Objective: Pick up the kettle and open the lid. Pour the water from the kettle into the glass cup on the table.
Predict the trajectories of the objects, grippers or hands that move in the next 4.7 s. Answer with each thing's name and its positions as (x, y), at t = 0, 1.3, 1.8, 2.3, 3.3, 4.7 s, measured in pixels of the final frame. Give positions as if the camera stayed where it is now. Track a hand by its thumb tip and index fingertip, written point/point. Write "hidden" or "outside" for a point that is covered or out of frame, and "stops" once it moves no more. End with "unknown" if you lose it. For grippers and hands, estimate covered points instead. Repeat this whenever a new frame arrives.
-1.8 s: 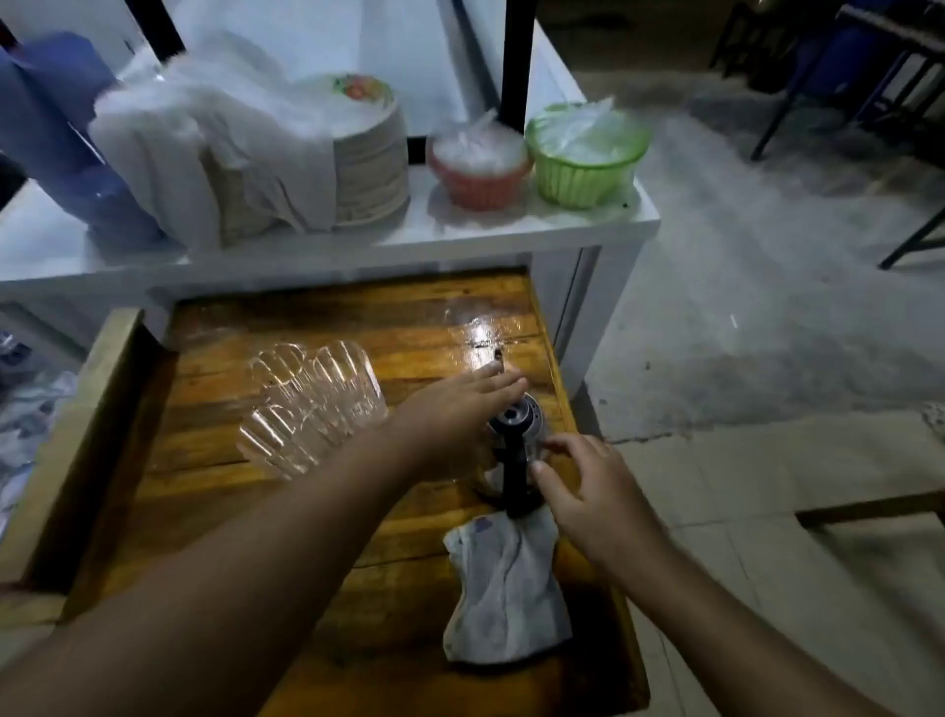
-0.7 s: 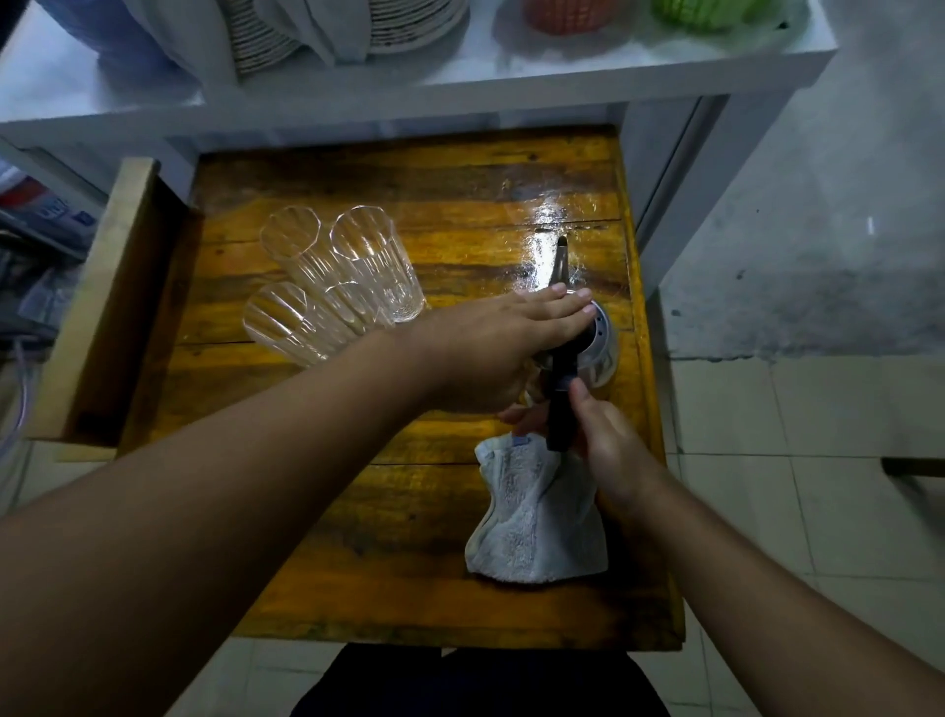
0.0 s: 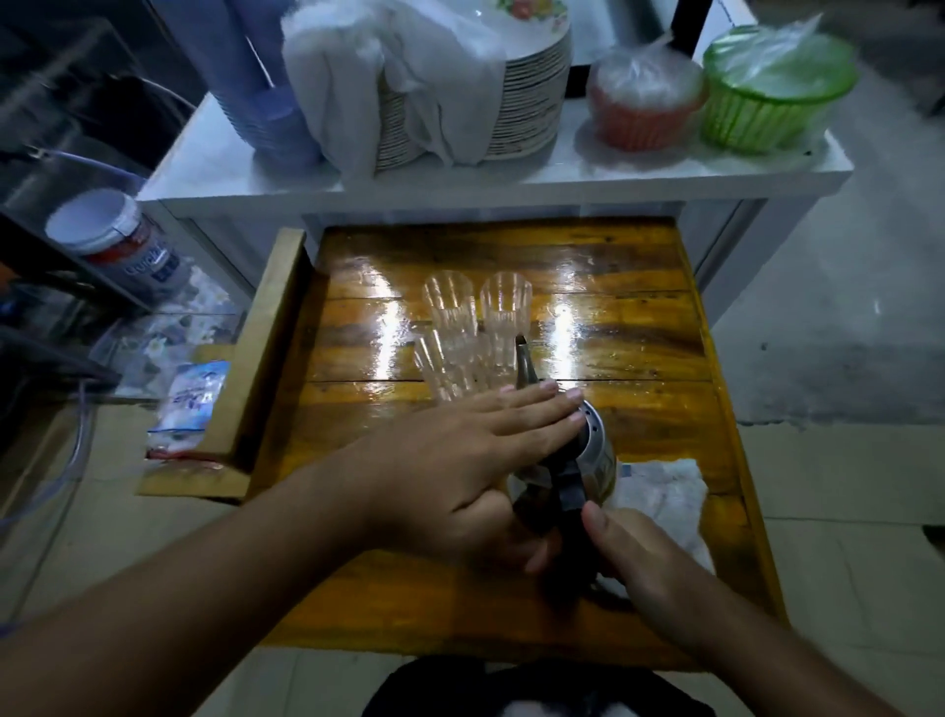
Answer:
steel kettle with black handle: (564, 480) (442, 460) (443, 458) (441, 460) (446, 466) (488, 475)
left hand: (516, 484)/(581, 403) (387, 400)/(458, 367) (442, 388)/(427, 402) (420, 291)/(465, 351) (443, 285)/(471, 351) (449, 478)/(483, 397)
right hand: (582, 494)/(532, 570) (442, 439)/(409, 517) (458, 422)/(412, 496) (464, 417)/(414, 481) (464, 420)/(419, 483) (503, 493)/(453, 533)

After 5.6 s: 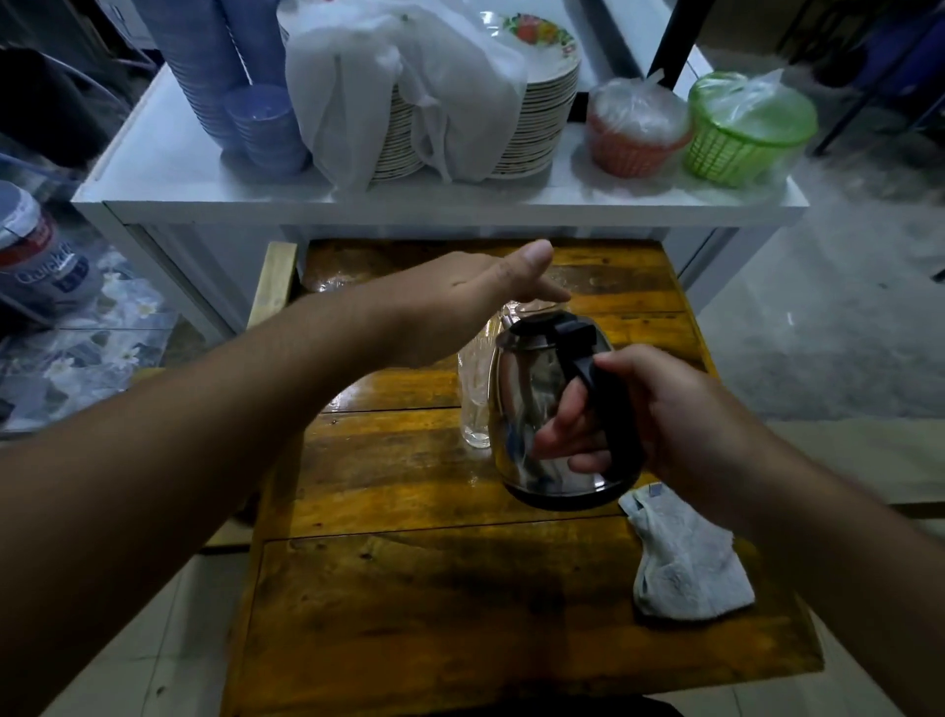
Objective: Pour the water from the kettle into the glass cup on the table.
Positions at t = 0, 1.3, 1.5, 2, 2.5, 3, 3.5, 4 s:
steel kettle with black handle: (563, 414) (569, 367) (568, 363) (569, 361) (570, 370) (570, 395) (559, 395) (549, 389)
left hand: (544, 235)/(571, 293) (515, 205)/(544, 266) (514, 203)/(540, 263) (515, 202)/(539, 260) (528, 192)/(557, 260) (549, 189)/(578, 275) (548, 179)/(584, 275) (554, 162)/(590, 268)
right hand: (602, 350)/(557, 421) (570, 283)/(551, 319) (569, 279)/(550, 315) (565, 277)/(550, 310) (591, 286)/(567, 319) (615, 331)/(581, 359) (617, 354)/(580, 379) (614, 364)/(579, 387)

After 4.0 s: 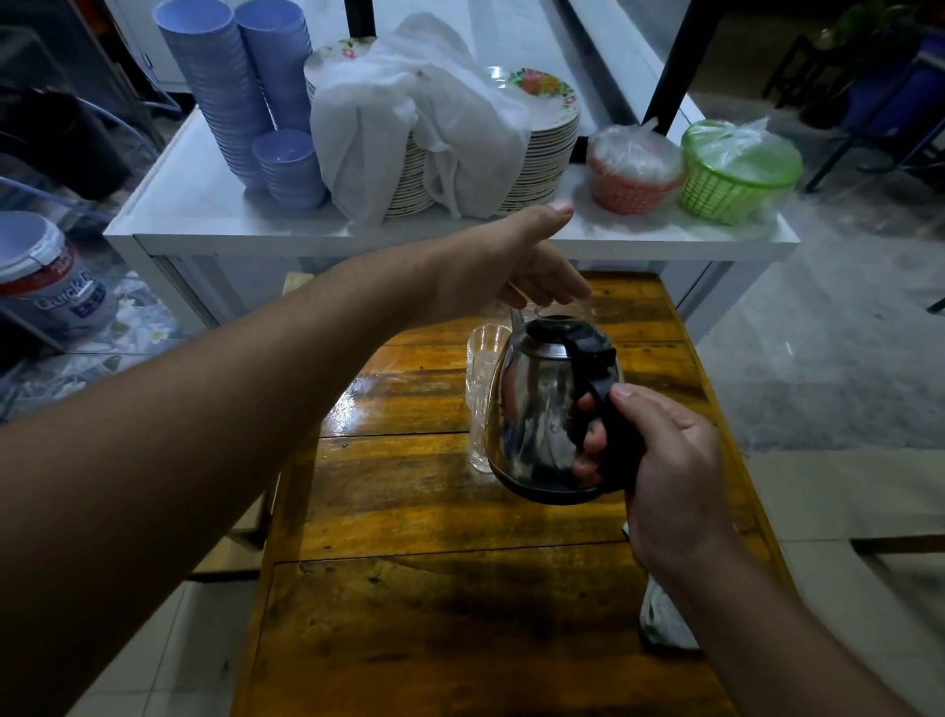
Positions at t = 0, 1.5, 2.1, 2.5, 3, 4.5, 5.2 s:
steel kettle with black handle: (557, 412) (714, 513) (706, 493) (693, 484) (682, 488) (670, 487) (664, 509)
left hand: (560, 209)/(593, 301) (659, 343)/(654, 389) (641, 328)/(634, 368) (642, 317)/(633, 362) (640, 313)/(633, 364) (619, 300)/(635, 364) (651, 337)/(668, 407)
right hand: (616, 390)/(585, 410) (722, 436)/(703, 476) (703, 410)/(682, 450) (693, 398)/(665, 436) (686, 395)/(653, 431) (734, 369)/(658, 449) (730, 485)/(686, 517)

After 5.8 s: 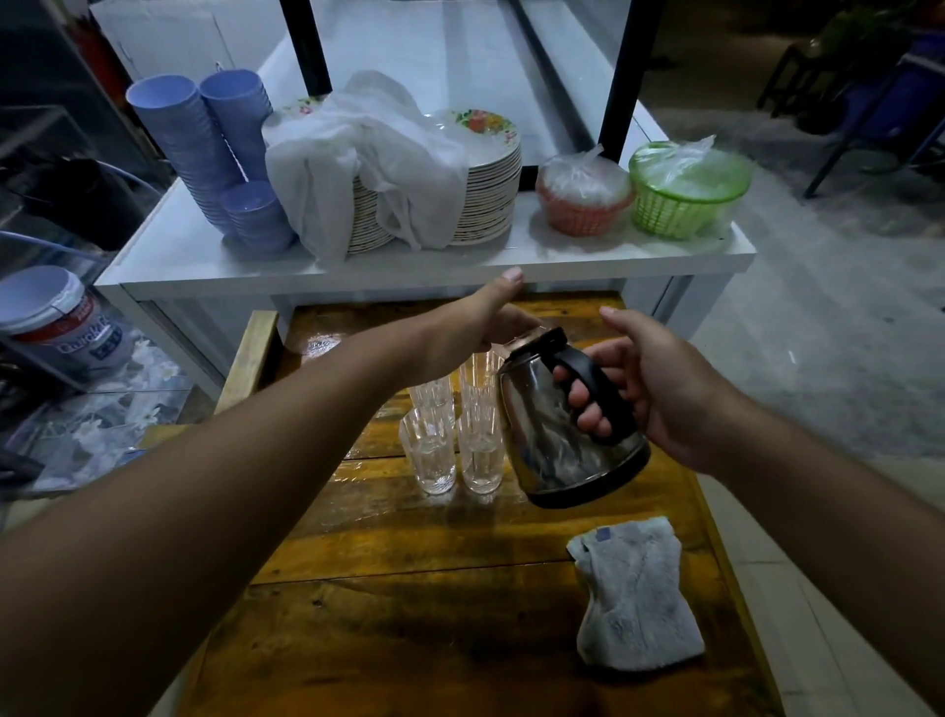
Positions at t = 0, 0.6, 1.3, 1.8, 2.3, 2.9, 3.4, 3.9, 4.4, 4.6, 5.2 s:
steel kettle with black handle: (565, 420) (557, 388) (545, 371) (547, 363) (541, 354) (538, 352) (534, 353) (537, 351) (534, 354) (546, 361) (579, 398)
left hand: (517, 272)/(542, 328) (487, 266)/(515, 304) (470, 257)/(497, 297) (470, 254)/(499, 292) (456, 248)/(490, 290) (452, 250)/(489, 297) (447, 250)/(486, 298) (444, 253)/(480, 297) (440, 254)/(475, 299) (446, 252)/(485, 301) (547, 279)/(563, 316)
right hand: (593, 312)/(552, 381) (544, 233)/(521, 338) (515, 206)/(501, 317) (506, 201)/(505, 306) (494, 193)/(497, 294) (484, 187)/(499, 285) (474, 191)/(493, 281) (476, 196)/(490, 289) (474, 200)/(492, 290) (483, 230)/(508, 301) (610, 334)/(594, 369)

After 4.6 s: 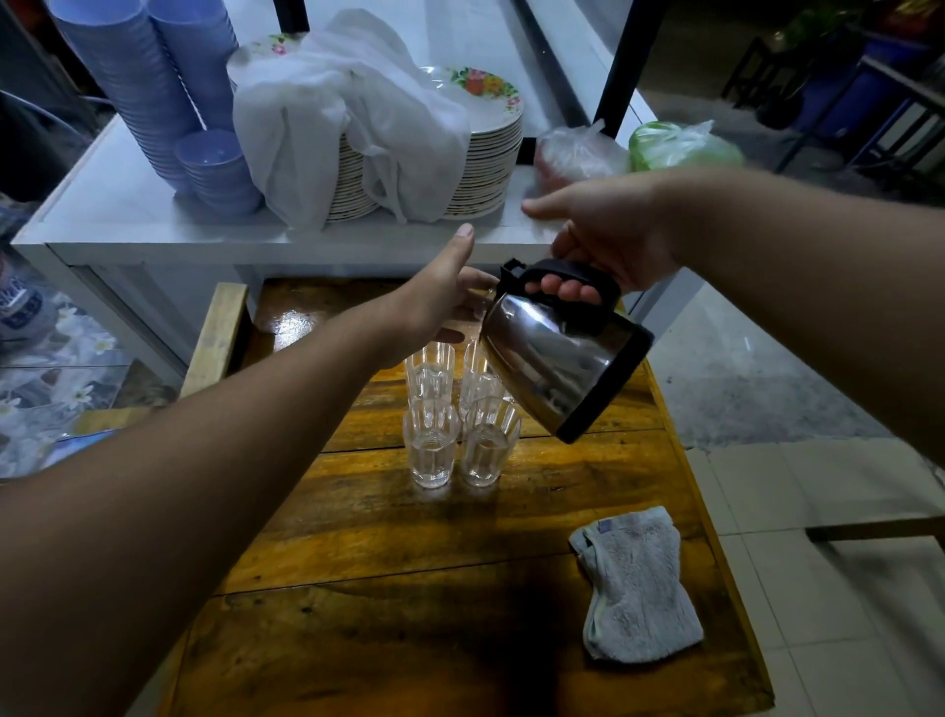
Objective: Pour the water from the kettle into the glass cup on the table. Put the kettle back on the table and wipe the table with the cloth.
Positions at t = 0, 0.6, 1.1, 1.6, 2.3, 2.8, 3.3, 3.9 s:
steel kettle with black handle: (563, 352) (597, 392) (637, 436) stops
grey cloth: (635, 585) (635, 585) (635, 585) (635, 585) (629, 574) (531, 527) (493, 556) (571, 573)
left hand: (473, 230)/(502, 286) (591, 267)/(590, 306) (696, 382)/(672, 361) (687, 426)/(688, 393) (487, 608)/(446, 542) (434, 616)/(399, 554) (360, 593)/(334, 532) (434, 595)/(407, 532)
right hand: (518, 207)/(535, 288) (648, 328)/(626, 365) (673, 451)/(664, 439) (700, 446)/(651, 471) (613, 617)/(607, 554) (485, 551)/(502, 501) (437, 571)/(466, 519) (532, 587)/(551, 536)

